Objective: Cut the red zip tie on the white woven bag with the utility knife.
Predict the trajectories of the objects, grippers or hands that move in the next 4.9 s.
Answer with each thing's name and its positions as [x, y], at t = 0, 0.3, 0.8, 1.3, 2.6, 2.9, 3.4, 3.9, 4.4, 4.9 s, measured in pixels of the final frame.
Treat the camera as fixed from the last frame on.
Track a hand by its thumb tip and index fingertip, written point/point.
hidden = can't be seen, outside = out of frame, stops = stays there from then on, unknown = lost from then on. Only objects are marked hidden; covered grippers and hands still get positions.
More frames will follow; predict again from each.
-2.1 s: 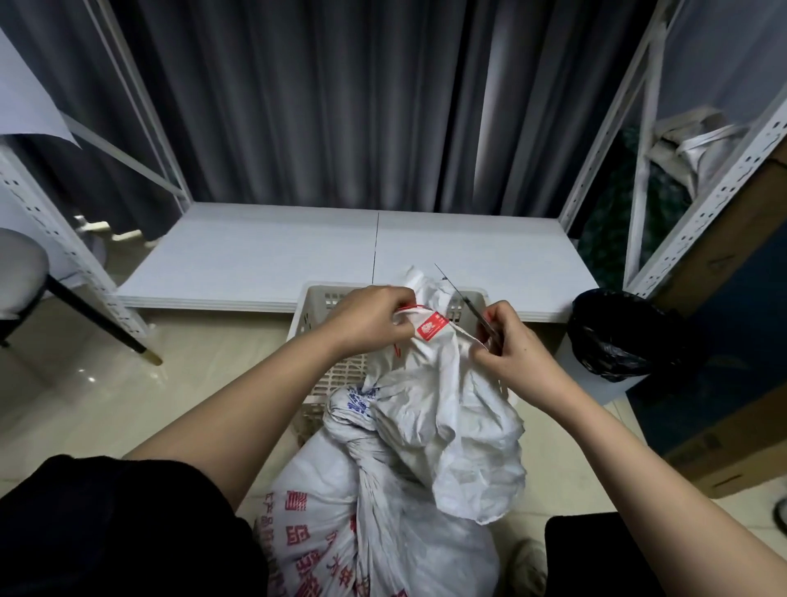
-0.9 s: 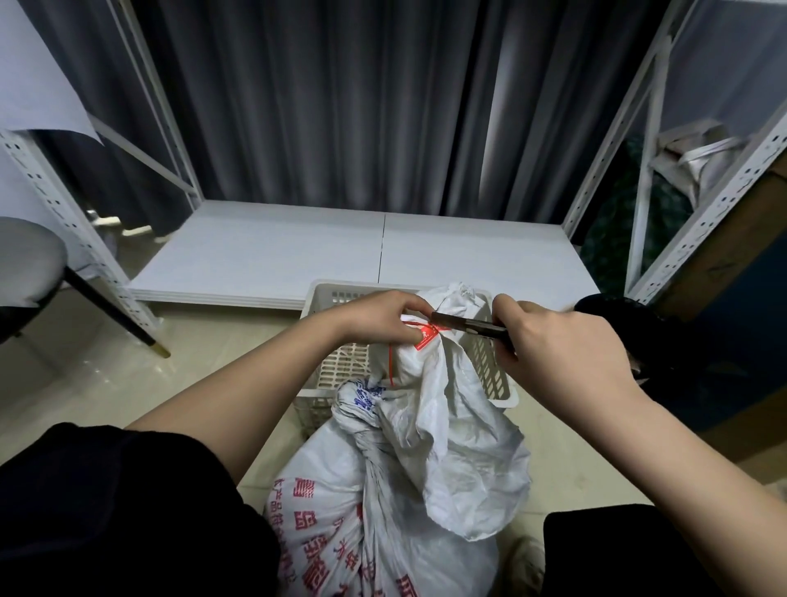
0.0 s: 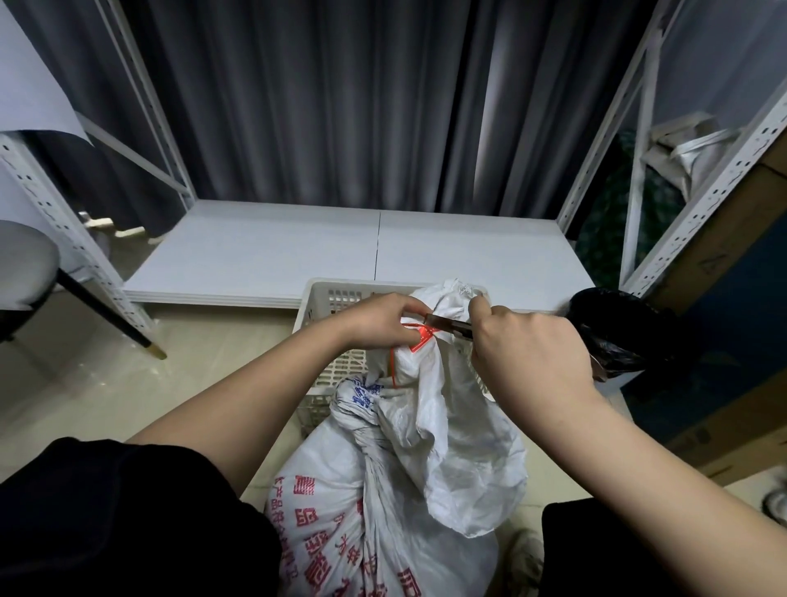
metal utility knife: [462, 329] [456, 340] [447, 338] [443, 344] [485, 321] [492, 314] [481, 317] [480, 319] [474, 319] [468, 323]
red zip tie with tag: [421, 336] [421, 336] [418, 337] [419, 341] [429, 326] [442, 326] [443, 312] [444, 314] [421, 335] [431, 331]
left hand: [416, 338]/[437, 321] [414, 338]/[430, 319] [417, 337]/[433, 322] [420, 341]/[436, 325] [432, 316]/[416, 310] [439, 310]/[427, 317] [414, 269]/[435, 285] [409, 275]/[442, 275] [420, 275]/[409, 275] [432, 307]/[417, 326]
right hand: [517, 383]/[498, 354] [497, 365]/[492, 374] [467, 337]/[438, 301] [461, 341]/[443, 324] [444, 349]/[476, 342] [469, 336]/[489, 334] [466, 336]/[483, 327] [466, 341]/[480, 327] [459, 341]/[476, 327] [461, 344]/[474, 332]

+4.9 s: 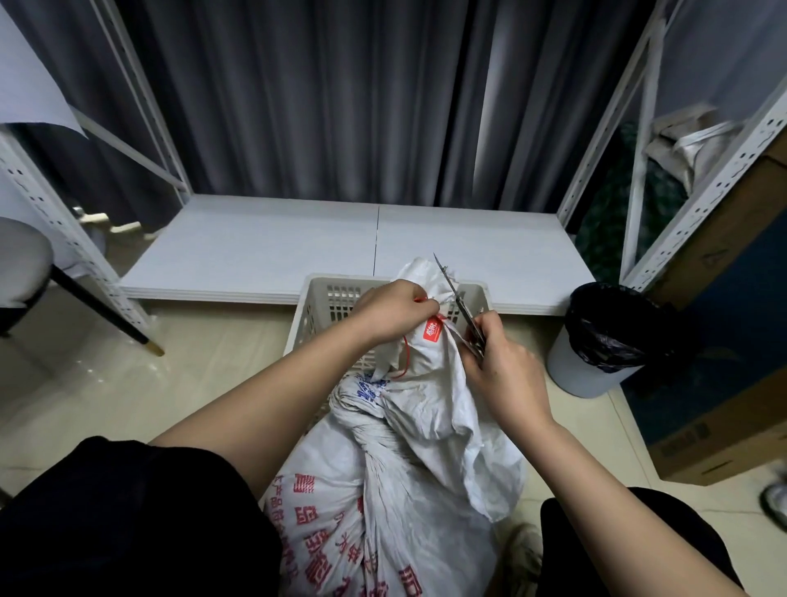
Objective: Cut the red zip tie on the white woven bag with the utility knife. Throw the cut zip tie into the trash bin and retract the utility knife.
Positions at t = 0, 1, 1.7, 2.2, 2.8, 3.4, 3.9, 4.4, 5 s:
white woven bag with red print: [401, 455] [403, 459] [405, 460] [404, 461] [404, 462] [404, 463] [393, 411] stops
metal utility knife: [470, 320] [476, 331] [507, 355] [491, 361] [490, 377] [530, 366] [520, 306] [506, 330] [600, 325]
red zip tie with tag: [432, 329] [424, 338] [434, 349] [434, 353] [425, 345] [420, 384] [402, 349] [441, 350] [565, 328]
left hand: [433, 304]/[418, 323] [436, 313]/[439, 324] [439, 320]/[446, 333] [443, 317]/[447, 334] [429, 311]/[437, 323] [446, 343]/[429, 347] [389, 300]/[397, 326] [473, 301]/[466, 325] [569, 323]/[560, 320]
right hand: [463, 341]/[476, 329] [474, 352]/[483, 332] [514, 364]/[531, 393] [491, 354]/[500, 374] [485, 366]/[494, 367] [510, 369]/[524, 388] [493, 323]/[500, 325] [470, 326]/[470, 320] [572, 319]/[579, 323]

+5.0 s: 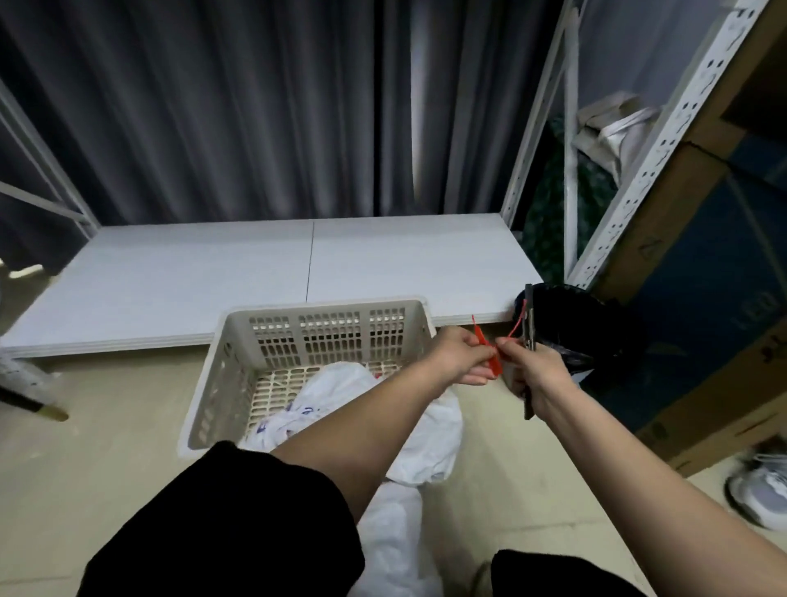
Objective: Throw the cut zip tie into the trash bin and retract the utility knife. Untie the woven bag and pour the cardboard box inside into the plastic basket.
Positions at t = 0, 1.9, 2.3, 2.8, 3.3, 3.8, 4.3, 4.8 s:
white woven bag with red print: [387, 492] [387, 492] [387, 492] [387, 492] [387, 492] [345, 504] [345, 497] [291, 457]
metal utility knife: [529, 348] [476, 462] [474, 473] [476, 480] stops
right hand: [500, 341]/[506, 347] [472, 468]/[474, 468] [470, 478]/[474, 480] [486, 461]/[489, 472] [455, 379]/[457, 385] [298, 463]/[307, 401] [317, 442]/[298, 409] [334, 393]/[338, 333]

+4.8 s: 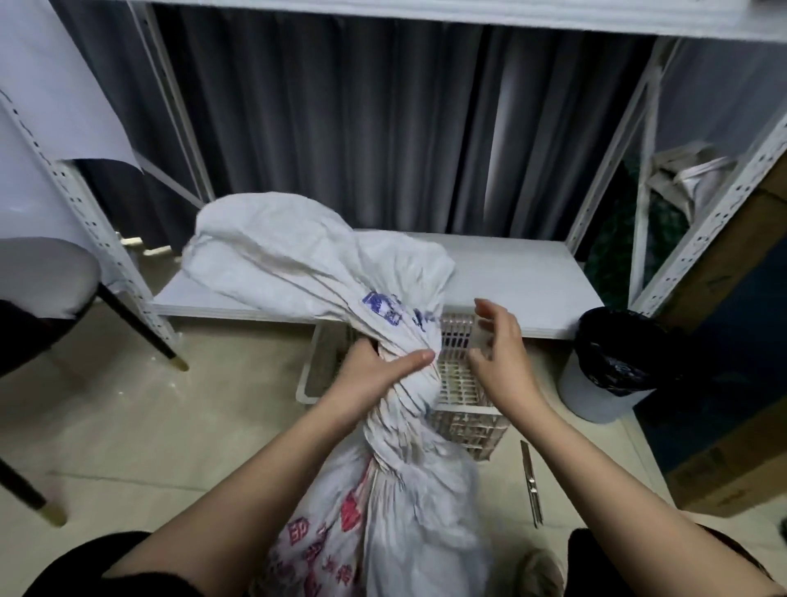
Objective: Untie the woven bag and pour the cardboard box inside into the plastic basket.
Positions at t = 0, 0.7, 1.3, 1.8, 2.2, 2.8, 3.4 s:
white woven bag with red print: [387, 412] [416, 362] [406, 401] [405, 433] [412, 432] [414, 470] [417, 471]
left hand: [429, 355]/[419, 333] [367, 299]/[384, 300] [386, 344]/[347, 334] [301, 310]/[297, 324] [287, 303]/[285, 316] [355, 339]/[342, 355] [366, 342]/[362, 344]
right hand: [465, 343]/[470, 302] [431, 317]/[436, 319] [427, 312]/[419, 319] [542, 313]/[533, 319] [529, 294]/[550, 308] [499, 366]/[487, 361] [493, 392]/[511, 395]

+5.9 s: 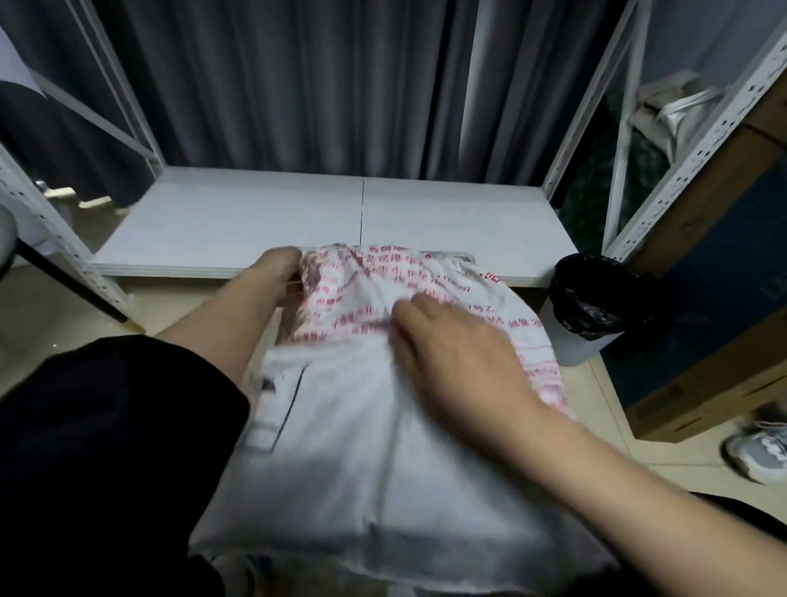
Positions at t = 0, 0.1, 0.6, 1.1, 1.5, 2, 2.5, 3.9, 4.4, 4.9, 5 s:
white woven bag with red print: [393, 425] [399, 397] [404, 348] [390, 273] [385, 257] [390, 227] [402, 190] [377, 216] [384, 223] [390, 220] [388, 226]
left hand: [301, 264]/[310, 266] [322, 228]/[311, 235] [343, 335]/[372, 212] [348, 190]/[325, 141] [300, 201]/[298, 165] [286, 199]/[301, 114] [263, 20]/[268, 20] [186, 65]/[192, 66] [379, 118]/[351, 100] [366, 43]/[358, 30] [361, 48]/[364, 31]
right hand: [390, 332]/[401, 331] [388, 250]/[397, 249] [361, 131]/[376, 130] [482, 300]/[472, 211] [485, 214]/[495, 184] [513, 107]/[507, 94] [571, 76]/[552, 60] [530, 106]/[545, 106] [466, 81]/[466, 101] [368, 169]/[399, 74] [390, 153]/[395, 126]

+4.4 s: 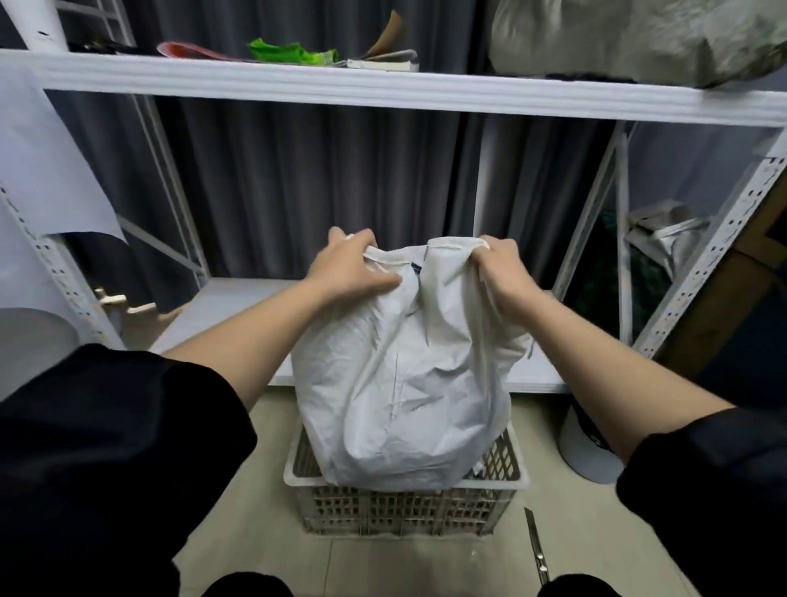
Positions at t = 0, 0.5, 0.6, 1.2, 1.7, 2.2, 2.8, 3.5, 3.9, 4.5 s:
white woven bag with red print: [403, 363] [409, 365] [407, 369] [440, 322] [393, 303] [413, 257] [417, 314] [434, 323] [427, 344] [415, 361]
left hand: [399, 277]/[376, 262] [389, 236]/[384, 233] [385, 239]/[388, 229] [402, 206]/[379, 196] [385, 163]/[387, 154] [334, 167]/[325, 167] [394, 175]/[384, 174] [414, 287]/[412, 163] [407, 242]/[395, 226] [418, 254]/[400, 237]
right hand: [472, 248]/[472, 264] [390, 318]/[416, 239] [409, 301]/[412, 276] [402, 184]/[407, 145] [453, 272]/[464, 274] [475, 140]/[469, 142] [415, 229]/[410, 207] [423, 189]/[418, 184] [426, 232]/[424, 250] [421, 266]/[438, 248]

